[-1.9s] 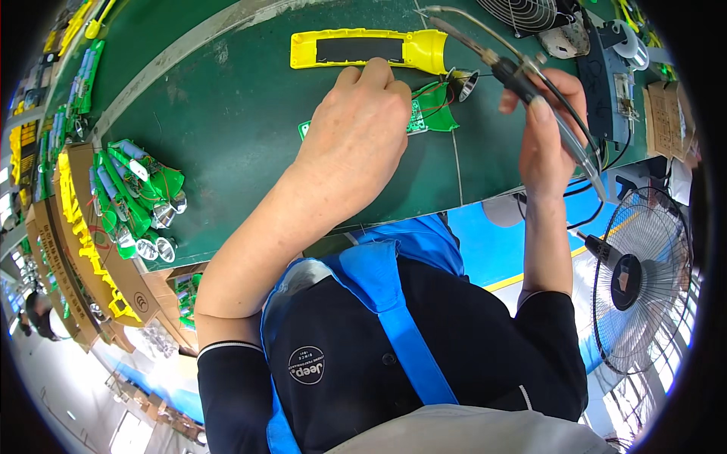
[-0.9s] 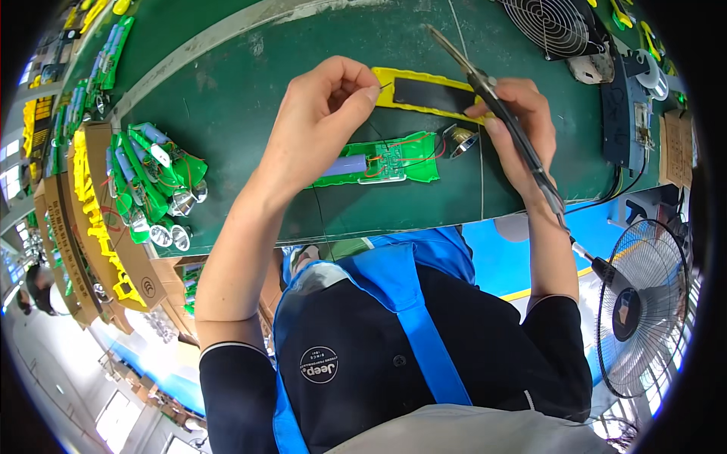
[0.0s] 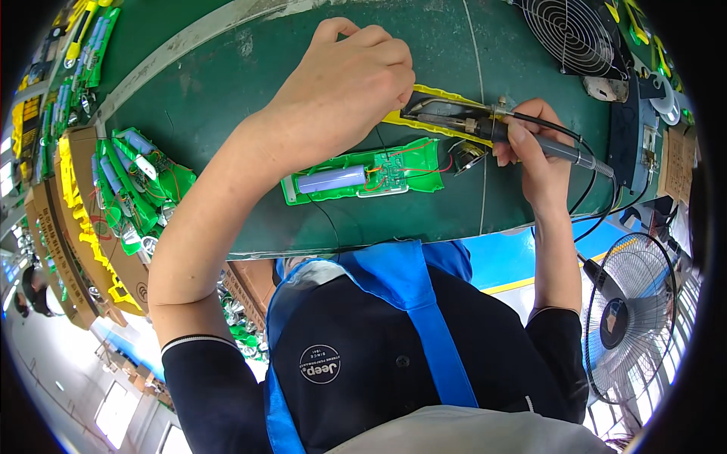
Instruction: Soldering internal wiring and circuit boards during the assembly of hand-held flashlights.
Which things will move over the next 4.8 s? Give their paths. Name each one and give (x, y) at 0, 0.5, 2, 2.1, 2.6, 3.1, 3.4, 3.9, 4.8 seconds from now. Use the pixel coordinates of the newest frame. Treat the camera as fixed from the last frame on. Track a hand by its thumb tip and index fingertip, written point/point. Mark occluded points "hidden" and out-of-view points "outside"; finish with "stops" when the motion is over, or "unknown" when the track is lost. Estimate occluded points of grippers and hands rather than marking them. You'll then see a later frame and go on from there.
soldering iron with solder feed tube: (500, 132) (501, 134) (552, 111) (535, 95) (545, 130) (526, 149) (521, 152) (544, 160) (528, 157)
yellow flashlight shell with solar panel: (448, 115) (449, 116) (458, 115) (457, 118) (430, 128) (424, 132) stops
green flashlight half with battery and reflector: (366, 175) (366, 175) (366, 175) (366, 175) (386, 169) stops
left hand: (388, 99)/(388, 95) (381, 95)/(392, 93) (404, 139)/(412, 133) (415, 151)/(427, 145) (423, 142)/(431, 137) (431, 134)/(422, 137) (432, 134)/(423, 139) (422, 141)/(427, 137) (430, 132)/(421, 137)
right hand: (512, 122)/(508, 121) (515, 126)/(512, 123) (564, 127)/(563, 106) (545, 106)/(541, 87) (567, 139)/(548, 121) (539, 141)/(531, 137) (534, 146)/(530, 140) (559, 154)/(547, 145) (539, 155)/(537, 146)

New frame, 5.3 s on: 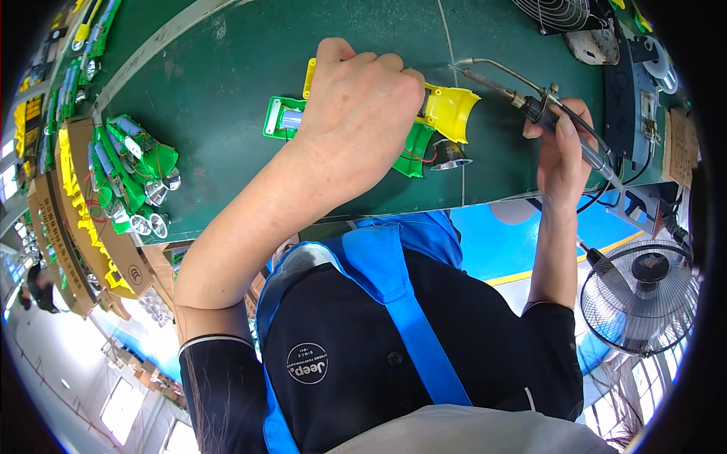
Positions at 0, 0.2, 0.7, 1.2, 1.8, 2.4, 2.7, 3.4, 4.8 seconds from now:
soldering iron with solder feed tube: (545, 116) (542, 124) (541, 117) (521, 127) (476, 138) (482, 140) (510, 141) (548, 119) (505, 61)
yellow flashlight shell with solar panel: (398, 96) (400, 96) (393, 91) (393, 91) (393, 91) (393, 91) (393, 91) (378, 109) hidden
green flashlight half with battery and reflector: (350, 132) (351, 129) (363, 143) (363, 143) (363, 143) (363, 143) (363, 143) (377, 143) hidden
left hand: (404, 93)/(393, 98) (403, 96)/(394, 98) (288, 206)/(312, 185) (353, 142)/(361, 141) (353, 137)/(349, 138) (354, 136)/(351, 135) (356, 142)/(353, 141) (320, 138)/(318, 109) (100, 208)/(84, 170)
right hand: (562, 120)/(549, 106) (562, 129)/(546, 116) (563, 125)/(543, 110) (547, 128)/(525, 119) (491, 125)/(487, 122) (502, 129)/(489, 122) (533, 136)/(515, 126) (574, 133)/(559, 116) (533, 69)/(518, 67)

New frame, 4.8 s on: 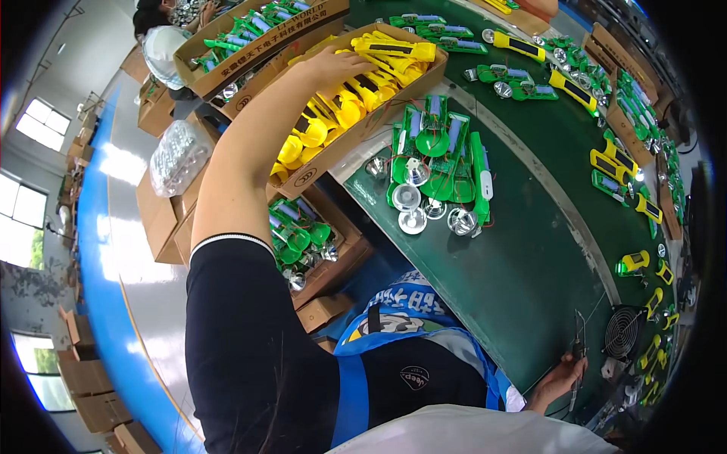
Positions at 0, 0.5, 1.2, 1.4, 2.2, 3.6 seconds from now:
soldering iron with solder feed tube: (579, 350) (578, 351) (576, 360) (572, 354) (576, 392) (577, 334)
bunch of yellow flashlight shells: (350, 85) (345, 91) (352, 50) (348, 33) (573, 270) (569, 282)
yellow flashlight shell with solar panel: hidden hidden hidden hidden (548, 290) (554, 318)
left hand: (329, 91)/(376, 67) (325, 114)/(361, 82) (330, 45)/outside (330, 18)/outside (557, 294)/(604, 265) (543, 161)/(546, 159)
right hand: (585, 361)/(581, 356) (585, 360)/(579, 356) (580, 369)/(580, 357) (577, 364)/(577, 353) (578, 403)/(584, 389) (577, 348)/(586, 332)

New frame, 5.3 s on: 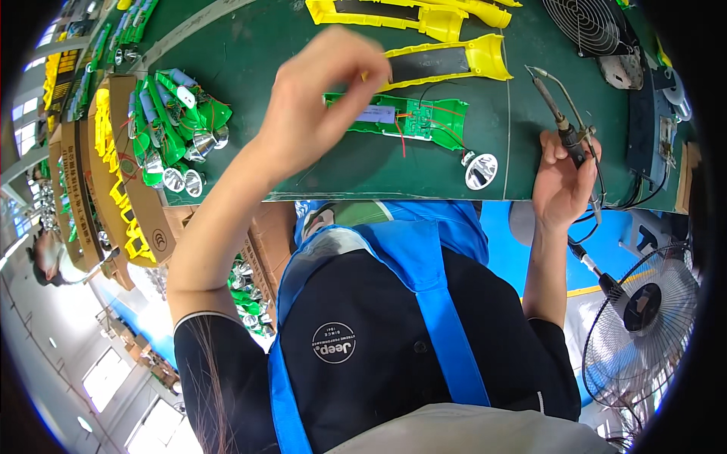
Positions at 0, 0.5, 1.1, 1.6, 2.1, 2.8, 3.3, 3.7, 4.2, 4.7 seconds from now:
soldering iron with solder feed tube: (570, 138) (554, 160) (514, 166) (510, 167) (513, 166) (552, 111) (488, 97) (530, 112) (514, 112) (510, 114)
yellow flashlight shell with solar panel: (437, 62) (437, 62) (437, 62) (437, 62) (437, 62) (437, 62) (450, 84) (463, 103) stops
green flashlight half with battery and reflector: (400, 118) (407, 120) (403, 119) (403, 119) (403, 120) (398, 123) (386, 136) stops
left hand: (375, 69)/(379, 41) (418, 125)/(420, 113) (398, 127)/(403, 123) (400, 127)/(403, 121) (400, 126)/(401, 121) (390, 133)/(391, 125) (400, 73)/(400, 74) (406, 83)/(403, 74) (407, 89)/(404, 83) (409, 88)/(405, 81)
right hand: (594, 166)/(583, 136) (579, 176)/(562, 154) (526, 164)/(525, 156) (518, 164)/(519, 156) (526, 165)/(525, 156) (557, 153)/(570, 113) (472, 109)/(478, 79) (548, 109)/(543, 99) (524, 99)/(521, 102) (519, 104)/(518, 104)

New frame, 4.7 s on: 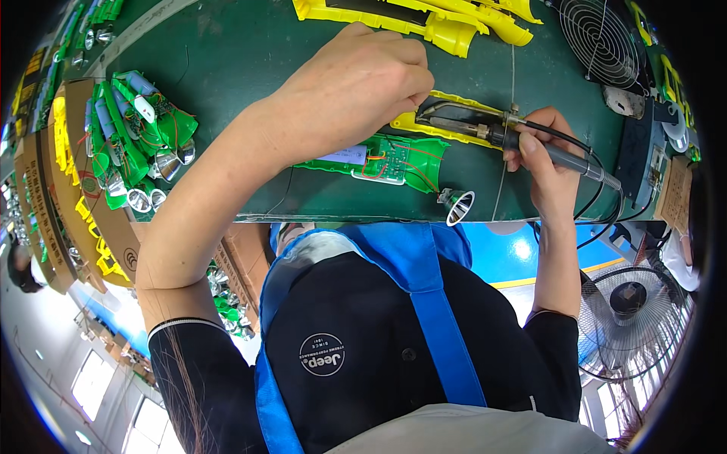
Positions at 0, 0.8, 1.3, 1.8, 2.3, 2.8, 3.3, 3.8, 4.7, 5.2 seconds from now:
soldering iron with solder feed tube: (511, 138) (532, 147) (539, 149) (545, 149) (554, 109) (561, 148) (542, 148) (566, 157) (572, 158) (566, 155)
yellow flashlight shell with solar panel: (460, 119) (461, 121) (462, 121) (465, 121) (460, 118) (446, 121) (445, 122) (445, 121) (448, 113) (448, 113)
green flashlight half with battery and reflector: (375, 159) (375, 159) (375, 159) (375, 159) (375, 159) (409, 157) (413, 158) (412, 156) (421, 163) (421, 163)
left hand: (406, 101)/(403, 94) (403, 99)/(397, 92) (399, 101)/(399, 96) (409, 119)/(414, 110) (437, 165)/(451, 162) (444, 130)/(449, 123) (451, 125)/(449, 125) (454, 126)/(448, 126) (430, 122)/(436, 112) (373, 178)/(386, 174)
right hand: (523, 132)/(519, 126) (552, 159)/(541, 137) (559, 161)/(548, 140) (562, 164)/(552, 141) (576, 134)/(566, 104) (581, 144)/(565, 135) (555, 140)/(548, 137) (583, 157)/(565, 145) (595, 173)/(580, 152) (587, 168)/(573, 143)

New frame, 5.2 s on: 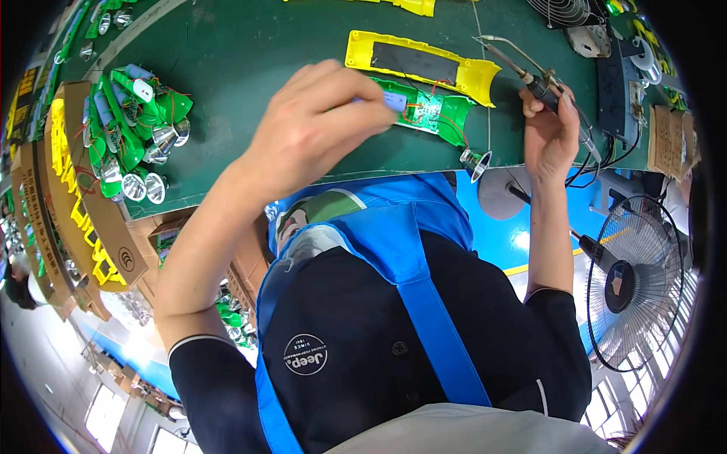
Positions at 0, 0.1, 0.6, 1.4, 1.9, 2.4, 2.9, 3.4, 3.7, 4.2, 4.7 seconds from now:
soldering iron with solder feed tube: (545, 95) (541, 97) (518, 108) (504, 121) (530, 111) (492, 11) outside (479, 50) (461, 50) (573, 78) (532, 122)
yellow flashlight shell with solar panel: (423, 65) (423, 65) (423, 65) (423, 65) (423, 65) (419, 74) (250, 94) outside outside hidden hidden
green flashlight half with battery and reflector: (407, 108) (407, 108) (407, 108) (407, 108) (407, 108) (407, 108) (305, 104) outside outside outside hidden
yellow flashlight shell with solar panel: outside outside outside outside outside outside (382, 19) (428, 40) (410, 32) (414, 10) (414, 10)
green flashlight half with battery and reflector: hidden hidden hidden hidden hidden hidden outside outside outside (278, 51) (409, 59)
left hand: (362, 133)/(373, 124) (390, 124)/(399, 117) (399, 117)/(405, 116) (404, 118)/(399, 120) (397, 113)/(399, 113) (374, 87)/(377, 54) (217, 147)/(189, 136) outside outside (329, 66)/(304, 24) (383, 83)/(406, 65)
right hand: (567, 102)/(548, 83) (565, 104)/(546, 87) (537, 99)/(519, 96) (519, 110)/(511, 107) (555, 106)/(534, 97) (463, 2)/outside (425, 11)/outside (469, 76)/(475, 62) (449, 75)/(461, 58) (569, 113)/(578, 75) (558, 128)/(541, 117)

